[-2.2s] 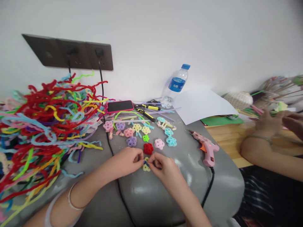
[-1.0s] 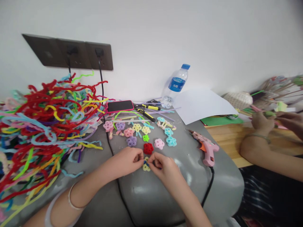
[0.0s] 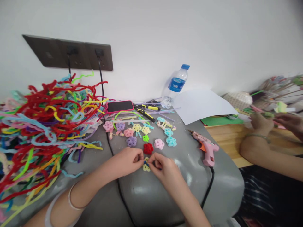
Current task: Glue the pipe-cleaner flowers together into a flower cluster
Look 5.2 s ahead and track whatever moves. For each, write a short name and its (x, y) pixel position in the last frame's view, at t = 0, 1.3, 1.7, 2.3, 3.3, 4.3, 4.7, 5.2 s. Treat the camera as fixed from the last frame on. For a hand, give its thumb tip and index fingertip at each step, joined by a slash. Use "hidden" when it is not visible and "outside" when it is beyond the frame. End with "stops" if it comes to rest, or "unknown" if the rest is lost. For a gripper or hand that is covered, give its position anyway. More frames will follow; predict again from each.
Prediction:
left hand: (142, 161)/(140, 165) (141, 162)/(140, 165) (141, 162)/(140, 165) (142, 162)/(141, 166) (142, 162)/(140, 166) (142, 162)/(140, 166) (145, 162)/(143, 159) (145, 168)/(145, 163)
right hand: (151, 164)/(149, 166) (151, 149)/(149, 152) (151, 150)/(150, 152) (153, 147)/(150, 149) (150, 149)/(149, 142) (149, 149)/(147, 150) (153, 146)/(149, 144) (150, 150)/(151, 148)

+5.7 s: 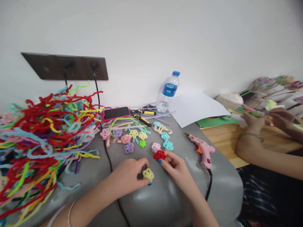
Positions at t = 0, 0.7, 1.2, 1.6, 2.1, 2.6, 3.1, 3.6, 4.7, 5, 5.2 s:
pale yellow pipe-cleaner flower: (148, 175) (149, 174) (141, 156) (141, 150) (146, 151) (144, 150) (141, 148) (141, 151) (133, 166) stops
red pipe-cleaner flower: (160, 156) (161, 161) (157, 147) (154, 151) (161, 175) outside (152, 149) (149, 152) (135, 176) stops
left hand: (146, 181)/(148, 170) (146, 178)/(149, 173) (140, 159)/(142, 154) (145, 150)/(145, 147) (150, 149)/(149, 147) (148, 148)/(150, 146) (146, 151)/(141, 143) (147, 153)/(142, 148) (137, 169)/(136, 164) (136, 170)/(136, 163) (134, 171)/(133, 165)
right hand: (158, 159)/(158, 160) (161, 164)/(157, 165) (156, 149)/(153, 148) (155, 152)/(150, 156) (164, 181)/(158, 179) (300, 153)/(254, 136) (151, 149)/(149, 154) (147, 155)/(145, 158) (153, 150)/(149, 152) stops

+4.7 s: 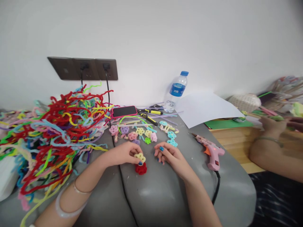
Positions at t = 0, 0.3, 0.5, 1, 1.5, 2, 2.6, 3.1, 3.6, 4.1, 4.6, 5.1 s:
pale yellow pipe-cleaner flower: (140, 158) (139, 160) (139, 160) (127, 151) (130, 157) (129, 149) (130, 155) (129, 157) (129, 153) (129, 153) (131, 153) (132, 152)
light pink pipe-cleaner flower: (154, 137) (154, 137) (154, 137) (151, 136) (158, 142) (150, 149) (148, 150) (147, 152) stops
purple pipe-cleaner flower: (136, 143) (136, 143) (136, 143) (136, 143) (139, 148) (140, 148) (140, 148) (146, 146) (150, 145) (147, 149) (140, 147) (141, 149)
left hand: (143, 164)/(142, 159) (141, 165)/(142, 158) (140, 165)/(139, 160) (128, 154)/(134, 144) (132, 161)/(140, 147) (133, 150)/(131, 149) (131, 152)/(132, 150) (132, 154)/(132, 152) (136, 149)/(136, 146) (143, 150)/(144, 149) (131, 152)/(133, 150) (130, 154)/(132, 150)
right hand: (159, 146)/(155, 149) (160, 145)/(156, 149) (158, 145)/(154, 148) (156, 139)/(151, 132) (159, 144)/(158, 142) (154, 149)/(152, 148) (144, 150)/(143, 146) (150, 148)/(149, 144) (153, 146)/(151, 145) (150, 148)/(148, 149) (145, 148)/(141, 143) (144, 148)/(142, 146)

